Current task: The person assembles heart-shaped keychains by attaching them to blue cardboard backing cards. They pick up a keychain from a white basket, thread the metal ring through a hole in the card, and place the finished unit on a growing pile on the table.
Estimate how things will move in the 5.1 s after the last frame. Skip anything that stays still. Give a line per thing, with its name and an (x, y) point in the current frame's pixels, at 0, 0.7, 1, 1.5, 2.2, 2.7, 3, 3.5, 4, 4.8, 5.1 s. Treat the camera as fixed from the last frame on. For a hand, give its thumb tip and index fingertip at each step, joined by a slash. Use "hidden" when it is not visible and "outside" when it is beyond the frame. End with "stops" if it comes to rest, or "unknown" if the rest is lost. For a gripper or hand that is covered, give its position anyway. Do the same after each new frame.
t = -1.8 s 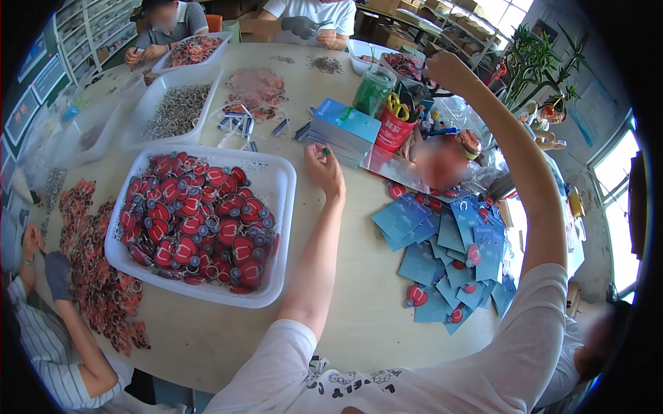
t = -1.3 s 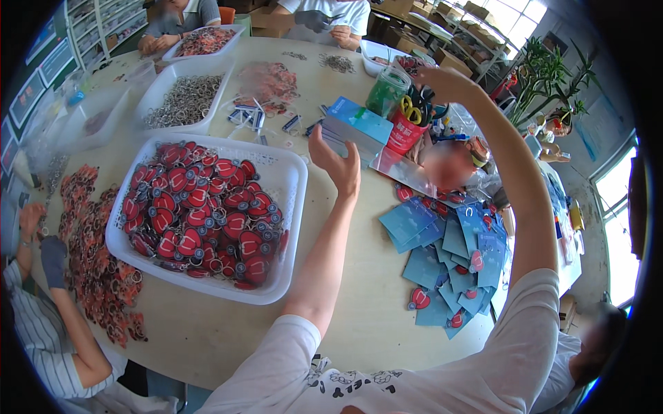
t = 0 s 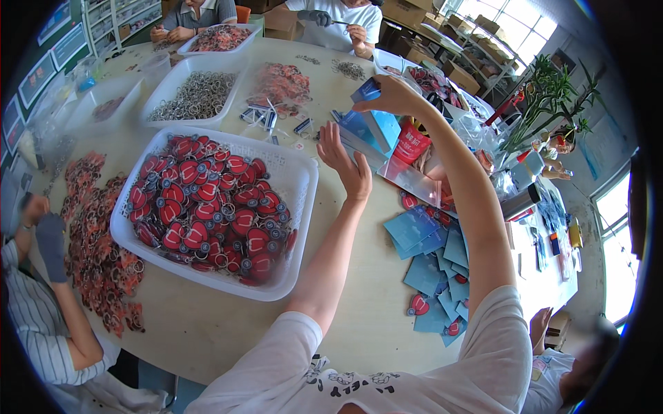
stack of blue backing cards: (375, 117) (408, 236) (346, 328) (352, 340) stops
bunch of red heart keychains: (199, 176) (199, 176) (199, 176) (199, 176) (189, 168) (191, 165) (184, 168) (190, 170) (188, 181) (186, 175) (189, 163)
green paper strip: (350, 158) (338, 173) stops
left hand: (364, 147)/(334, 125) (416, 260)/(396, 233) (346, 349)/(325, 316) (176, 197)/(149, 171) (185, 169)/(159, 155) (184, 169)/(156, 155) (166, 163)/(150, 161) (167, 159)/(152, 160) (173, 162)/(158, 162) (164, 157)/(166, 149) (157, 150)/(161, 133)
right hand: (354, 112)/(370, 89) (379, 219)/(401, 178) (327, 310)/(348, 283) (324, 309)/(336, 262) (189, 197)/(216, 147) (196, 196)/(226, 146) (189, 207)/(216, 148) (193, 210)/(210, 150) (196, 231)/(199, 156) (196, 217)/(194, 149) (202, 210)/(196, 140)

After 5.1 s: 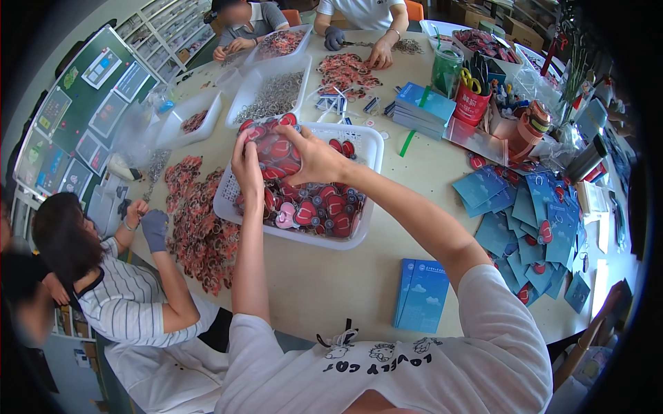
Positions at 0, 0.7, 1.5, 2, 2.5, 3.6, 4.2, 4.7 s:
bunch of red heart keychains: (275, 150) (402, 141) (416, 193) (420, 203) (418, 198) stops
blue backing card: hidden hidden (423, 296) (423, 296) (423, 296) (418, 286) (434, 261) (451, 227)
red heart keychain: hidden hidden hidden (439, 233) (440, 233) (453, 260) (452, 260) (459, 247)
left hand: (247, 144)/(247, 131) (383, 111)/(378, 100) (404, 172)/(397, 159) (400, 202)/(406, 180) (381, 209)/(403, 185) (405, 261)/(402, 244) (427, 248)/(417, 226) (440, 227)/(441, 223)
right hand: (289, 184)/(276, 132) (402, 174)/(413, 113) (404, 220)/(423, 170) (436, 210)/(440, 174) (444, 248)/(445, 233) (457, 243)/(454, 239) (453, 247)/(451, 241) (471, 238)/(471, 231)

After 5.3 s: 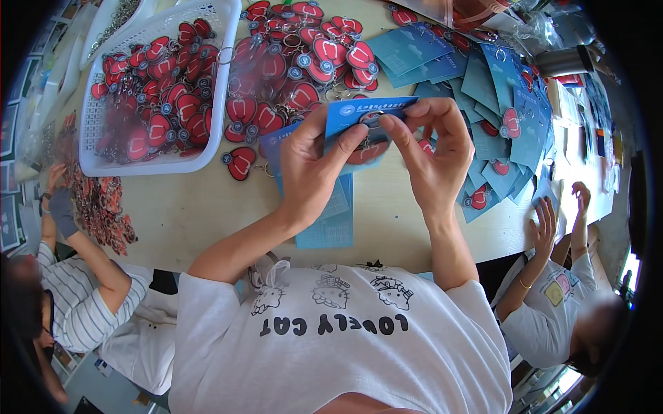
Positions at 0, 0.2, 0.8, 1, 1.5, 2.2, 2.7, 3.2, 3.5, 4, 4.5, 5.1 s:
blue backing card: (365, 129) (365, 129) (461, 117) (446, 110) (446, 110) (446, 110) (446, 110) (446, 110) (446, 110) (446, 110) (446, 110) hidden
red heart keychain: (367, 151) (365, 159) (490, 122) hidden hidden hidden hidden hidden hidden hidden hidden hidden
blue backing card: (311, 174) (311, 174) (311, 174) (303, 170) (302, 175) (279, 108) (318, 125) (308, 129) (335, 136) (379, 127) (431, 118) (431, 118)
red heart keychain: hidden hidden hidden hidden (360, 80) (366, 91) (341, 152) (327, 167) (339, 172) (389, 137) stops
blue backing card: hidden hidden hidden hidden hidden (312, 207) (312, 207) (312, 207) (312, 207) (318, 201) (297, 197) (287, 131)
red heart keychain: (360, 110) (360, 110) (360, 110) (360, 110) (360, 110) (360, 110) (360, 110) (360, 110) (360, 110) (360, 110) (348, 123) (368, 127)
left hand: (360, 131)/(363, 111) (355, 130)/(352, 102) (295, 167)/(259, 137) (291, 166)/(258, 134) (284, 170)/(271, 151) (267, 93)/(261, 80) (327, 121)/(322, 97) (316, 120)/(309, 95) (332, 138)/(317, 105) (313, 178)/(287, 157) (280, 173)/(266, 156) (261, 106)/(261, 95)
right hand: (388, 118)/(411, 110) (381, 115)/(398, 102) (472, 102)/(489, 84) (452, 96)/(465, 67) (369, 104)/(364, 89) (378, 86)/(387, 76) (348, 105)/(356, 92) (335, 113)/(365, 71) (370, 121)/(386, 74) (389, 111)/(386, 93) (344, 116)/(346, 107) (400, 131)/(403, 117)

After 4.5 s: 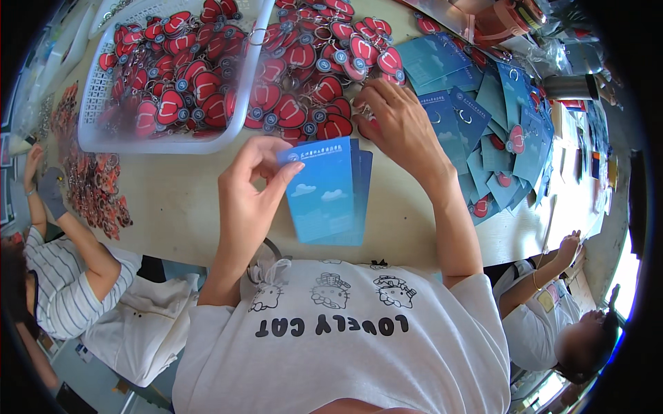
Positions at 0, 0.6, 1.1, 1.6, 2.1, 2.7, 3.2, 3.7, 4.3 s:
blue backing card: (321, 190) (334, 119) (372, 135) (372, 127) (374, 139) (366, 140) (463, 151) (440, 113) (430, 102)
red heart keychain: (368, 122) (394, 128) (368, 170) (370, 162) (361, 171) (357, 182) (443, 159) hidden hidden
blue backing card: hidden (340, 220) (340, 220) (340, 220) (340, 220) (340, 220) (340, 220) (349, 194) (322, 192)
left hand: (299, 165)/(286, 146) (296, 92)/(295, 81) (373, 130)/(361, 107) (367, 132)/(358, 109) (356, 140)/(357, 115) (349, 135)/(351, 108) (323, 178)/(290, 165) (310, 172)/(282, 161) (277, 154)/(261, 147)
right hand: (364, 115)/(367, 106) (422, 135)/(427, 122) (392, 131)/(402, 119) (391, 120)/(429, 84) (393, 135)/(398, 123) (379, 135)/(381, 106) (474, 139)/(490, 110) (422, 132)/(434, 106) (408, 126)/(419, 106)

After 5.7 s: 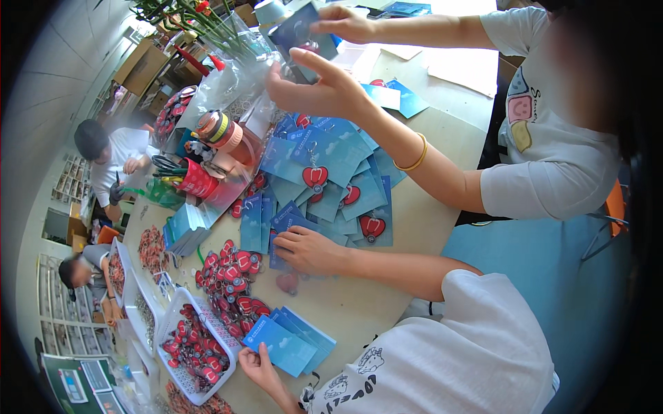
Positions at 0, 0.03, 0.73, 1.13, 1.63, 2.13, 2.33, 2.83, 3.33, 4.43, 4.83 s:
red heart keychain: (288, 282) (288, 282) (288, 282) (288, 282) (289, 276) (305, 248) (303, 254) (297, 270) stops
blue backing card: (290, 230) (290, 230) (290, 230) (307, 242) (293, 239) (309, 225) (307, 225) (303, 227) hidden hidden hidden
blue backing card: (280, 346) (280, 345) (270, 350) (261, 358) (251, 357) (241, 353) (221, 346) (232, 338) (230, 334) (194, 343) (191, 324)
red heart keychain: hidden hidden hidden hidden hidden hidden hidden hidden (244, 249) (216, 286) (227, 300)
left hand: (260, 345)/(254, 349) (260, 345)/(254, 349) (250, 350)/(251, 345) (257, 349)/(255, 338) (262, 351)/(260, 340) (254, 346)/(250, 337) (237, 340)/(227, 332) (243, 326)/(238, 316) (241, 326)/(236, 318) (208, 330)/(204, 323) (202, 312)/(197, 304)
right hand: (290, 261)/(283, 252) (290, 261)/(283, 252) (291, 260)/(282, 251) (308, 237)/(289, 235) (289, 271)/(272, 250) (302, 240)/(285, 229) (264, 258)/(251, 250) (254, 255)/(249, 252) (225, 248)/(225, 232) (211, 265)/(214, 266) (215, 282)/(214, 282)

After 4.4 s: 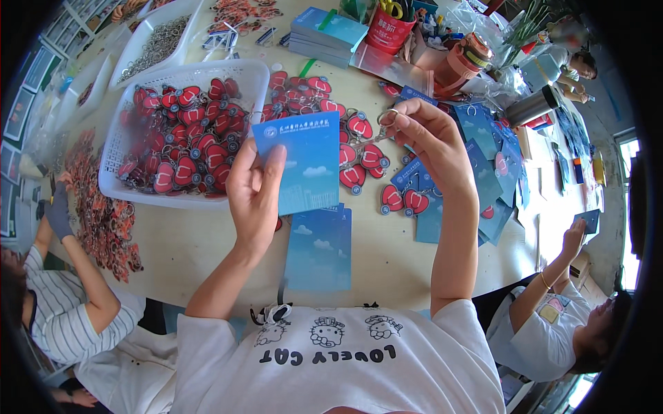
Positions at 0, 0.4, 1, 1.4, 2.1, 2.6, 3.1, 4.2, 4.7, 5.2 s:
blue backing card: (304, 162) (324, 133) (338, 134) (345, 140) (345, 145) (340, 160) (342, 162) (452, 156) stops
red heart keychain: (362, 129) (371, 161) (333, 164) (346, 172) (348, 176) (341, 186) (342, 196) hidden hidden hidden
blue backing card: (316, 248) (316, 248) (316, 248) (316, 248) (316, 248) (316, 248) (316, 248) (292, 235) (325, 190) (310, 183)
red heart keychain: hidden hidden hidden hidden hidden hidden hidden (354, 133) (326, 216) (328, 233)
left hand: (279, 149)/(282, 135) (304, 125)/(307, 110) (330, 143)/(323, 129) (336, 149)/(329, 134) (335, 155)/(328, 136) (331, 156)/(329, 139) (336, 155)/(334, 131) (289, 220)/(284, 207) (312, 178)/(323, 172) (302, 170)/(307, 168)
right hand: (402, 117)/(393, 119) (395, 137)/(386, 132) (351, 148)/(351, 141) (360, 142)/(369, 134) (360, 139)/(370, 137) (358, 146)/(377, 126) (353, 154)/(359, 121) (365, 134)/(363, 132) (345, 217)/(343, 203) (346, 218)/(338, 209)

